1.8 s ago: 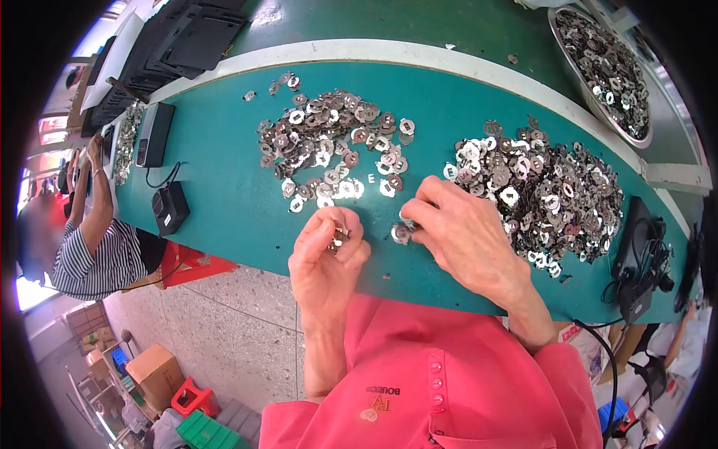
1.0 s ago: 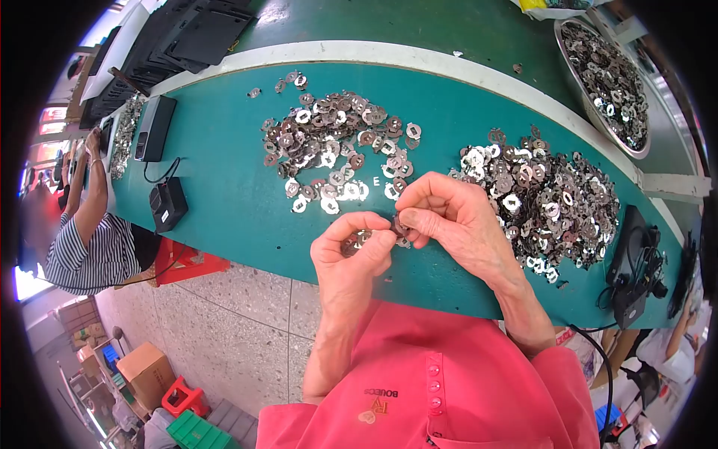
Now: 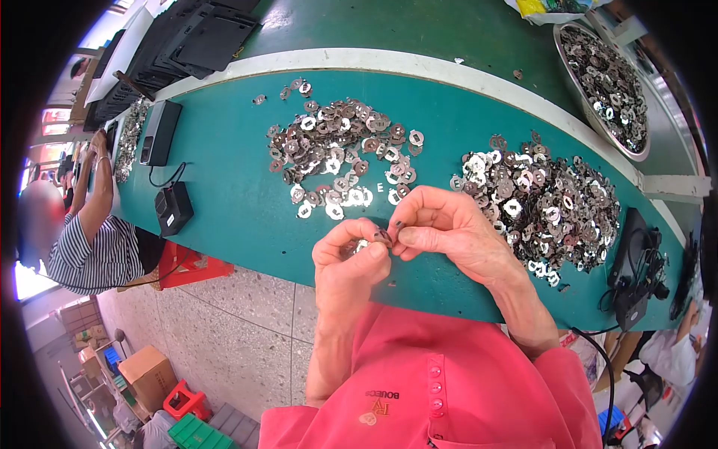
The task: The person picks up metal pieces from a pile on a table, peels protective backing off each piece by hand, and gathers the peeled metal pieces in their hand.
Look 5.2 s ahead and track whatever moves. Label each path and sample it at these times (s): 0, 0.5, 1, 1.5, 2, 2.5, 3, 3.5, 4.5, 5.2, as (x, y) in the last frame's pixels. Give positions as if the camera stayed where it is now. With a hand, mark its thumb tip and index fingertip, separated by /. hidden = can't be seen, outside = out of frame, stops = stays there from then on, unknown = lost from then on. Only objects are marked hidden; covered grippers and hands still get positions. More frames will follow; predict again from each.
bunch of metal pieces: (356, 247) (354, 248) (359, 245) (356, 234) (354, 240) (338, 236) (525, 214) hidden hidden hidden
oval metal piece: hidden hidden hidden hidden (396, 270) (396, 270) hidden hidden (396, 243) (395, 247)
left hand: (378, 242)/(375, 235) (376, 251)/(373, 237) (377, 247)/(376, 240) (377, 236)/(379, 227) (377, 233)/(378, 217) (361, 229)/(357, 223) (518, 217)/(539, 203) (415, 202)/(427, 190) (378, 247)/(377, 232) (382, 247)/(387, 231)
right hand: (404, 233)/(395, 227) (394, 247)/(385, 236) (403, 242)/(399, 229) (408, 225)/(401, 217) (402, 234)/(389, 221) (401, 234)/(394, 225) (377, 296)/(373, 289) (416, 257)/(413, 242) (403, 246)/(400, 236) (401, 242)/(395, 237)

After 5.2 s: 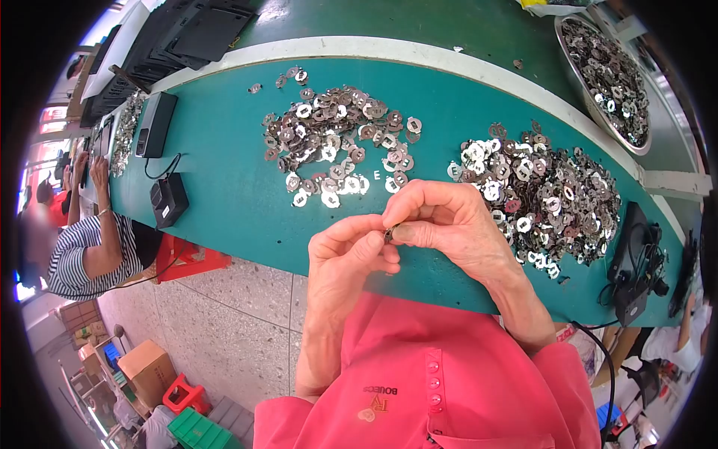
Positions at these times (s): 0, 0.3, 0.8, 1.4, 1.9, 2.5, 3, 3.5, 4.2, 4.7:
small stack of metal pieces: hidden hidden hidden hidden hidden hidden (369, 232) (374, 228) (371, 226) (346, 225)
oval metal piece: hidden hidden hidden hidden hidden hidden hidden (404, 219) (398, 205) (383, 216)
left hand: (379, 235)/(384, 219) (370, 231)/(366, 223) (369, 228)/(368, 212) (376, 226)/(374, 215) (371, 227)/(373, 217) (366, 221)/(376, 207) (397, 235)/(394, 213) (387, 233)/(380, 208) (360, 221)/(368, 209) (370, 225)/(360, 208)
right hand: (398, 229)/(392, 224) (398, 231)/(389, 218) (398, 217)/(390, 207) (397, 213)/(392, 213) (397, 219)/(399, 226) (401, 207)/(400, 204) (399, 209)/(397, 209) (409, 231)/(412, 217) (413, 198)/(400, 189) (396, 213)/(386, 199)

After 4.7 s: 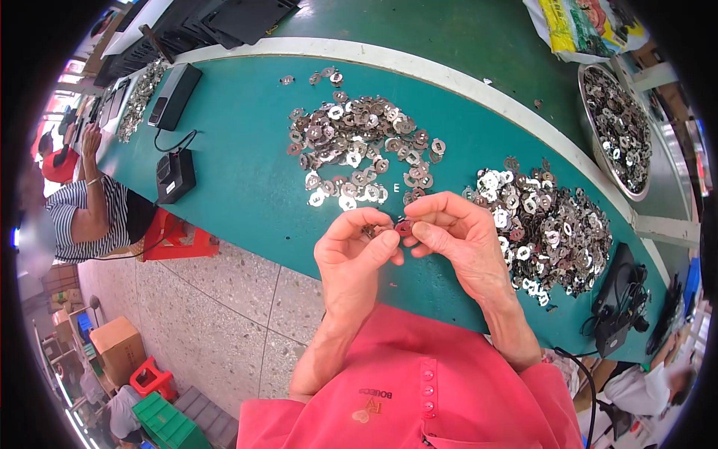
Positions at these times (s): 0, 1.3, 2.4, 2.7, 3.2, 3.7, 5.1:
small stack of metal pieces: (369, 231) hidden (387, 232) (382, 232) (374, 232) (383, 241) (361, 234)
oval metal piece: (413, 198) (413, 198) (413, 198) (412, 198) (414, 215) (420, 219) hidden
left hand: (392, 234)/(384, 217) (388, 231)/(396, 225) (386, 235)/(391, 223) (362, 226)/(372, 216) (395, 229)/(400, 211) (389, 228)/(390, 219) (376, 234)/(377, 228)
right hand: (419, 227)/(410, 212) (420, 230)/(413, 223) (428, 211)/(433, 188) (423, 215)/(423, 198) (428, 219)/(428, 212) (429, 218)/(422, 207) (430, 200)/(428, 191)

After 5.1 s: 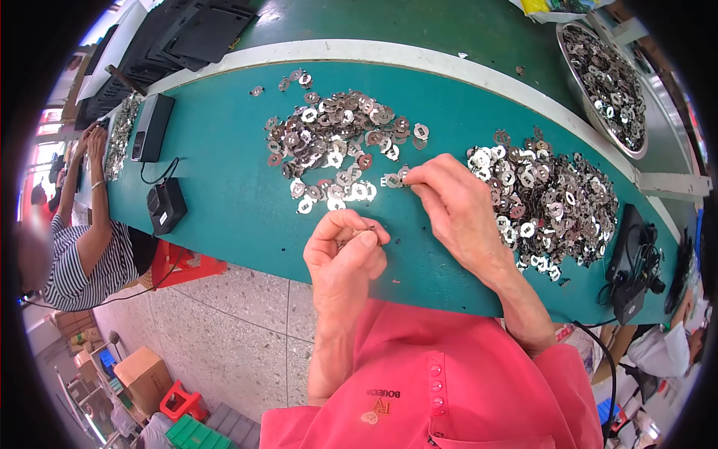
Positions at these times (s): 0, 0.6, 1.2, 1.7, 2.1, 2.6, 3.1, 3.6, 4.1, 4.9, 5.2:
small stack of metal pieces: (350, 238) (366, 234) (379, 245) (363, 237) (369, 238) (351, 237) (353, 232) (367, 228) stops
oval metal piece: (406, 175) (409, 225) (416, 218) (406, 231) (407, 223) hidden hidden hidden hidden hidden hidden
oval metal piece: (392, 181) (392, 181) (392, 181) (392, 181) (392, 181) (392, 181) (415, 191) (403, 211) (397, 213) (399, 212) (396, 221)
left hand: (366, 236)/(367, 228) (390, 221)/(389, 210) (380, 224)/(387, 216) (382, 228)/(385, 219) (398, 228)/(394, 215) (350, 232)/(357, 227) (360, 230)/(364, 208) (395, 220)/(386, 204) (394, 224)/(388, 209) (384, 217)/(386, 205) (384, 209)/(386, 209)
right hand: (419, 190)/(416, 181) (411, 218)/(404, 210) (423, 208)/(411, 200) (417, 224)/(404, 213) (418, 223)/(407, 210) (409, 193)/(409, 175) (418, 184)/(418, 180) (417, 204)/(407, 202) (413, 220)/(404, 206) (416, 209)/(406, 202) (414, 213)/(402, 207)

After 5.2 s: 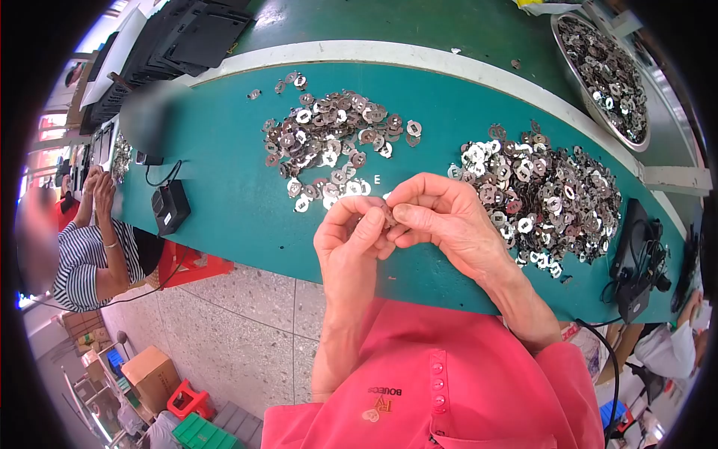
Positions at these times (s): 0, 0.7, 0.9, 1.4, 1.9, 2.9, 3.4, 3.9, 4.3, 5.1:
small stack of metal pieces: (357, 227) (321, 251) (328, 261) (347, 238) (333, 230) (343, 223) hidden hidden hidden hidden
oval metal piece: (388, 195) (384, 200) (384, 205) (384, 219) (367, 218) hidden hidden hidden hidden hidden
oval metal piece: hidden hidden hidden hidden hidden (383, 185) (384, 181) (376, 203) (368, 209) (370, 197)
left hand: (374, 206)/(377, 205) (311, 222)/(319, 214) (326, 229)/(334, 225) (367, 227)/(371, 205) (351, 212)/(359, 203) (347, 220)/(352, 198) (345, 215)/(351, 200) (354, 211)/(358, 201) (354, 209)/(362, 200) (339, 213)/(350, 208)
right hand: (404, 209)/(392, 203) (392, 212)/(389, 194) (390, 211)/(382, 201) (392, 211)/(387, 201) (370, 215)/(368, 203) (401, 193)/(392, 176) (409, 187)/(412, 180) (390, 190)/(390, 186) (378, 209)/(372, 196) (377, 200)/(381, 192)

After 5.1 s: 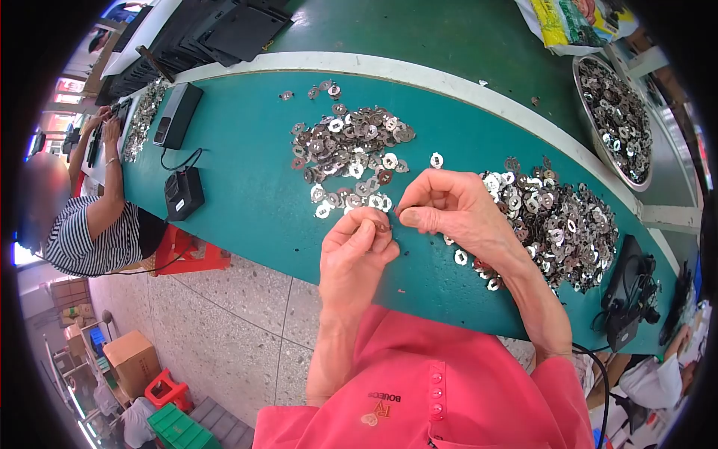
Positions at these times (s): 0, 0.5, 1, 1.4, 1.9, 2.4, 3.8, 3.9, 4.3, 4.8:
small stack of metal pieces: hidden hidden hidden (359, 232) (360, 235) (377, 239) (378, 236) (378, 236) (362, 233) (365, 244)
oval metal piece: hidden hidden hidden hidden hidden hidden (414, 202) (414, 204) (413, 203) (394, 225)
left hand: (367, 224)/(377, 220) (382, 221)/(386, 210) (373, 217)/(381, 220) (375, 215)/(381, 212) (375, 218)/(383, 213) (367, 219)/(381, 216) (367, 224)/(375, 214) (367, 224)/(375, 212) (377, 228)/(379, 223) (392, 229)/(389, 213)
right hand: (405, 216)/(407, 209) (401, 232)/(401, 221) (408, 219)/(405, 219) (406, 227)/(407, 225) (410, 214)/(410, 218) (407, 222)/(408, 212) (432, 203)/(425, 192) (431, 209)/(421, 200) (432, 214)/(436, 200) (401, 221)/(398, 213)

